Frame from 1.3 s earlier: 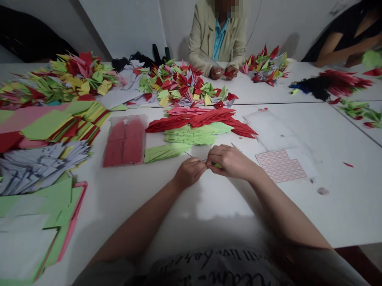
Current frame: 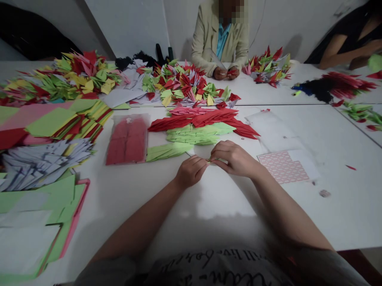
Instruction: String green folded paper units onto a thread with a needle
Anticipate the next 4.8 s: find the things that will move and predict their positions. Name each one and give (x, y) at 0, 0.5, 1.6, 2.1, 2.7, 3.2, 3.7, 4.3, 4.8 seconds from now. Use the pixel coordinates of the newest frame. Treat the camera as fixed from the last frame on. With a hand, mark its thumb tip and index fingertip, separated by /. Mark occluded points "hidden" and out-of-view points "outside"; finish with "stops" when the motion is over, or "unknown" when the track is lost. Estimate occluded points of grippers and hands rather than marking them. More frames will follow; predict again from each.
green folded paper unit: (210, 161) (216, 156) (214, 153) (212, 154) (212, 154) (214, 155) (211, 150) (206, 154) (205, 159)
needle with thread: hidden hidden (230, 148) (237, 148) (222, 154) (225, 156) (232, 152) (217, 155) (216, 152)
left hand: (207, 166)/(209, 164) (204, 163)/(206, 163) (202, 160)/(203, 159) (201, 159)/(201, 157) (203, 160)/(202, 158) (206, 161)/(204, 161) (203, 158)/(200, 158) (204, 160)/(202, 152) (201, 157)/(202, 158)
right hand: (213, 162)/(211, 162) (215, 164)/(215, 154) (237, 148)/(239, 148) (247, 144)/(247, 140) (227, 155)/(225, 155) (228, 159)/(229, 156) (239, 153)/(237, 149) (220, 155)/(215, 156) (218, 150)/(216, 153)

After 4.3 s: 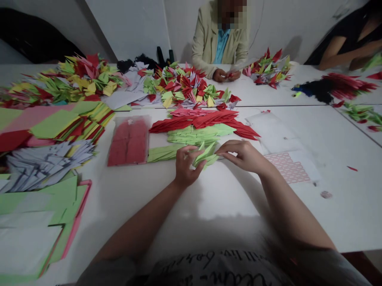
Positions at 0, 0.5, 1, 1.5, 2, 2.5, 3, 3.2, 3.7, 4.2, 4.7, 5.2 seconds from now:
green folded paper unit: (207, 155) (206, 160) (206, 164) (205, 165) (207, 164) (211, 159) (207, 152) (206, 153) (208, 154) (209, 154) (209, 152) (209, 156)
needle with thread: (217, 156) (217, 153) (213, 153) (209, 156) (209, 155) (216, 147) (217, 152) hidden hidden hidden hidden hidden
left hand: (205, 161)/(202, 154) (202, 158)/(203, 159) (208, 162)/(205, 162) (208, 160)/(206, 161) (205, 159)/(205, 160) (203, 157)/(202, 159) (203, 158)/(202, 157) (205, 161)/(205, 160) (204, 160)/(202, 161) stops
right hand: (221, 156)/(216, 157) (219, 151)/(217, 154) (214, 152)/(214, 156) (211, 158)/(212, 161) (210, 155)/(212, 159) (218, 146)/(221, 148) (219, 153)/(217, 152) (212, 160)/(210, 160) (214, 158)/(213, 158) (216, 159)/(214, 159) (216, 159)/(215, 155) (210, 161)/(208, 156)

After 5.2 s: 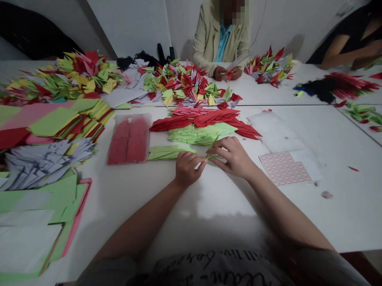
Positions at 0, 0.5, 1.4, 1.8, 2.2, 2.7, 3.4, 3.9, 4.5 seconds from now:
green folded paper unit: (211, 156) (211, 155) (209, 154) (208, 156) (208, 155) (202, 154) (208, 151) (204, 152) (204, 151)
left hand: (205, 161)/(204, 162) (207, 161)/(206, 162) (208, 163)/(208, 162) (204, 158)/(203, 160) (211, 163)/(206, 163) (202, 154)/(196, 160) (205, 159)/(205, 157) stops
right hand: (212, 160)/(209, 155) (216, 159)/(213, 154) (220, 158)/(216, 158) (232, 148)/(228, 147) (215, 160)/(216, 162) (214, 159)/(214, 153) (218, 156)/(220, 157) (213, 159)/(213, 158) (214, 158)/(212, 159)

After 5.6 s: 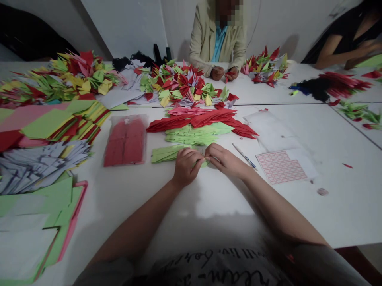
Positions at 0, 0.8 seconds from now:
right hand: (208, 159)/(207, 161) (212, 156)/(208, 154)

